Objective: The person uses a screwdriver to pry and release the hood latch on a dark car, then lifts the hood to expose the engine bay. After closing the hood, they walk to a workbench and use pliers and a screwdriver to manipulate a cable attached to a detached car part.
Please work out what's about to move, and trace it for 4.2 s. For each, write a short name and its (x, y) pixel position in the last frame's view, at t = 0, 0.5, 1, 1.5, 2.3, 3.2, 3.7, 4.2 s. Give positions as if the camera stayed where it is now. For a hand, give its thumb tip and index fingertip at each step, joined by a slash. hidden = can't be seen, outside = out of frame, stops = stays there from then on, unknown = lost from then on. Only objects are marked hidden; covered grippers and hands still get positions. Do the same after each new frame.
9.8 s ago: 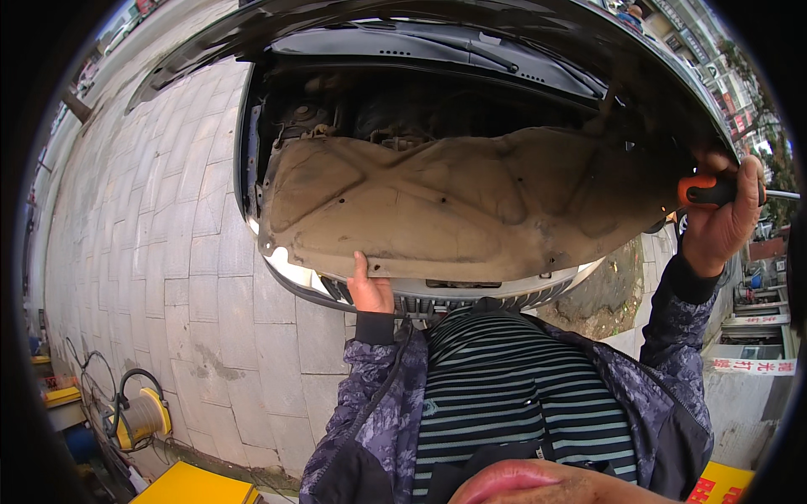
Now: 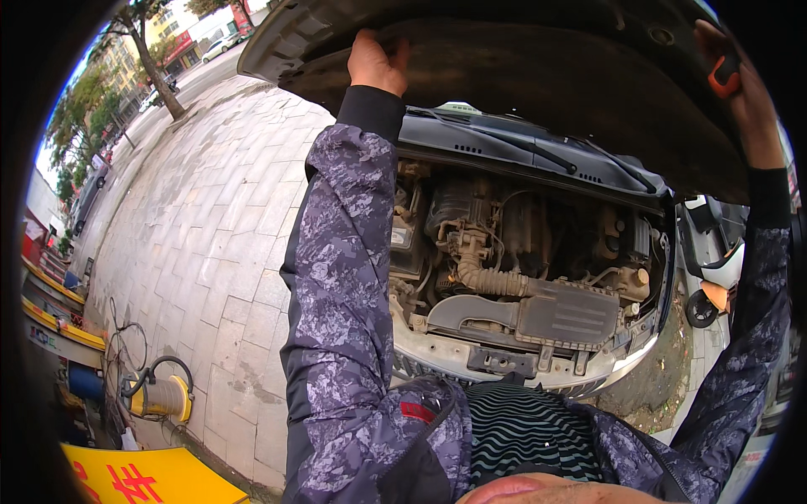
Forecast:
dark blue car hood: (530, 44) (537, 49) (530, 36) (595, 54) (581, 58) (557, 40) (548, 49) (541, 55)
brown hood insulation liner: (530, 82) (543, 79) (549, 71) (603, 94) (594, 89) (571, 74) (560, 76) (553, 82)
orange and black screwdriver: (728, 73) (728, 75) (741, 118) (748, 161) (701, 157) (688, 163) (687, 181) (689, 203)
left hand: (370, 29)/(380, 27) (370, 17)/(382, 9) (367, 13)/(379, 6) (363, 9)/(376, 9) (344, 18)/(362, 16) (345, 16)/(359, 16) (349, 15)/(362, 13) (353, 13)/(370, 13)

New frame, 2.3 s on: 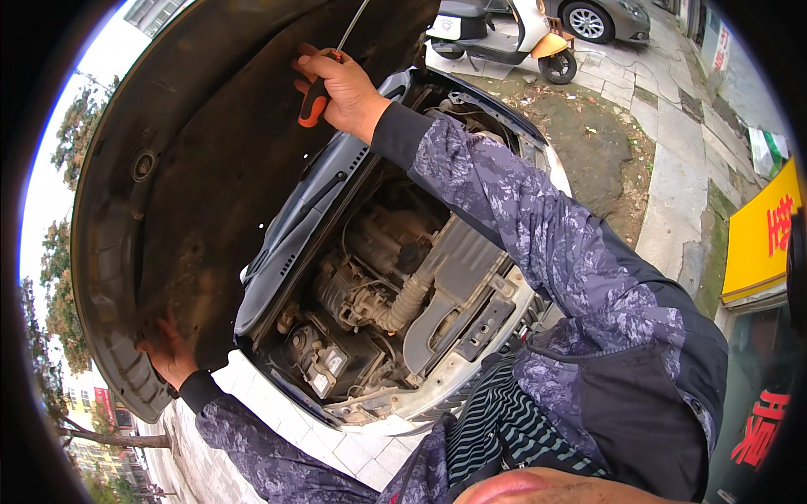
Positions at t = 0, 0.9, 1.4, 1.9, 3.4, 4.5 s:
dark blue car hood: (208, 176) (184, 204) (187, 222) (190, 232) hidden (244, 166)
brown hood insulation liner: (240, 170) (216, 199) (213, 217) (216, 228) hidden (265, 169)
orange and black screwdriver: (328, 69) (334, 87) (347, 100) (368, 111) (435, 107) (429, 69)
right hand: (303, 61)/(318, 61) (314, 64)/(322, 65) (327, 66)/(331, 68) (342, 93)/(349, 100) (410, 103)/(413, 110) (391, 76)/(383, 74)

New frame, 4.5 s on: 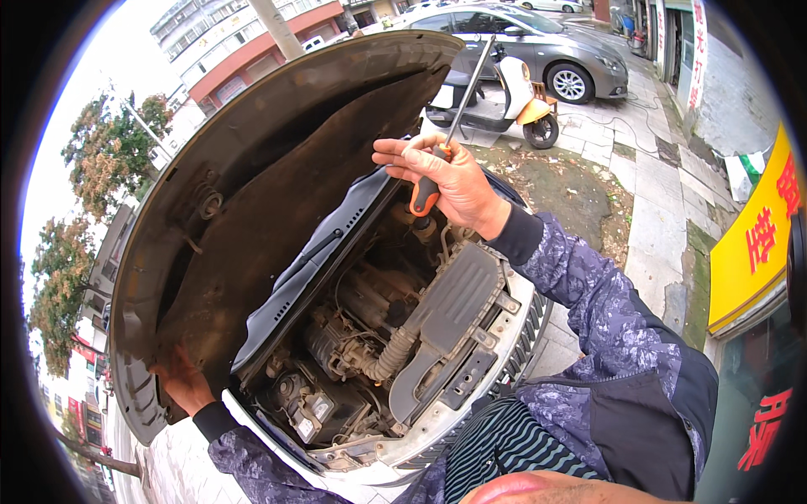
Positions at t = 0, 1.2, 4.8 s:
dark blue car hood: (252, 208) (252, 254) (274, 281)
brown hood insulation liner: (271, 214) (280, 264) (279, 286)
left hand: (150, 364)/(158, 346) (166, 383)/(179, 357) (202, 371)/(197, 364)
right hand: (413, 151)/(407, 149) (396, 74)/(391, 67) unknown

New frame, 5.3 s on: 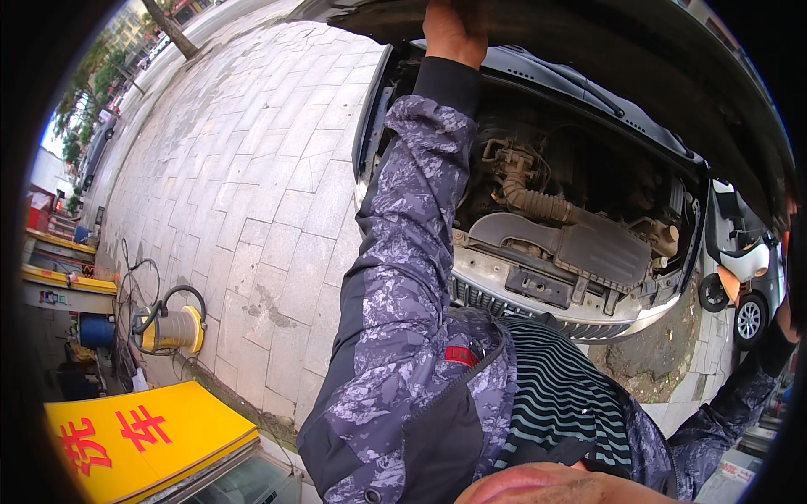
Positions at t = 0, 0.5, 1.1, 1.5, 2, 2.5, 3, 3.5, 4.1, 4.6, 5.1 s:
dark blue car hood: (618, 44) (634, 74) (580, 38) (561, 28) (600, 120) (578, 158) (572, 163) (547, 204) (530, 208) (536, 208) (541, 211)
brown hood insulation liner: (599, 53) (613, 83) (604, 159) (587, 190) (566, 193) (572, 206) hidden hidden hidden hidden hidden
orange and black screwdriver: hidden hidden (771, 272) (775, 281) (755, 323) (737, 336) (730, 331) (652, 347) (616, 348) (606, 338) (605, 343)
left hand: outside outside (427, 107)/(446, 100) (438, 164)/(445, 148) (437, 176)/(441, 157) (434, 130)/(445, 115) (430, 124)/(449, 110) (416, 188)/(433, 185) (411, 219)/(429, 218) (382, 234)/(402, 233) (372, 233)/(404, 235)

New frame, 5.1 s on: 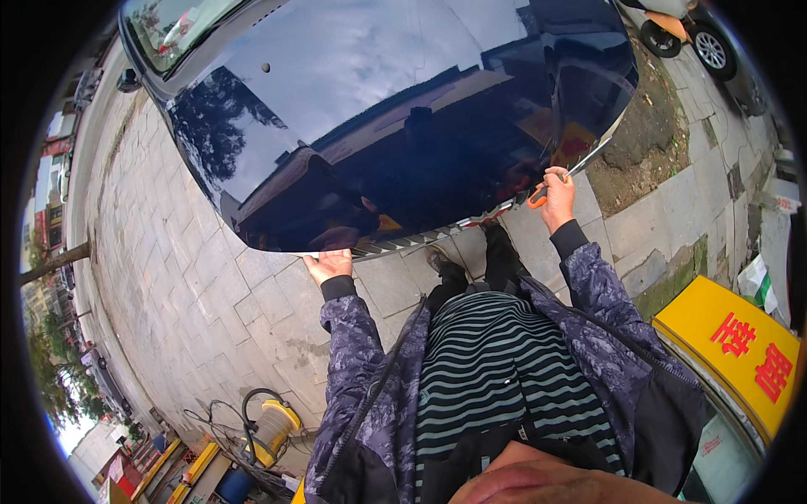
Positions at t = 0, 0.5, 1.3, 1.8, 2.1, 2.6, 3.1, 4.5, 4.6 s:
dark blue car hood: (397, 120) (396, 107) (413, 99) (400, 89) stops
orange and black screwdriver: (561, 176) (566, 188) (562, 225) (466, 273) (395, 296) (281, 359) (233, 354) (177, 380) (168, 385)
left hand: (302, 255)/(323, 233) (309, 257)/(331, 234) (319, 258)/(333, 239) (326, 305)/(330, 296) (333, 358)/(332, 353) (281, 367)/(282, 363) (288, 384)/(290, 380) (264, 444)/(264, 441) (265, 457)/(265, 454)
right hand: (546, 175)/(550, 169) (556, 180)/(559, 174) (545, 221)/(543, 218) (455, 284)/(448, 287) (394, 309)/(392, 312) (293, 370)/(293, 365) (243, 363)/(243, 360) (182, 385)/(182, 383) (177, 394)/(178, 392)

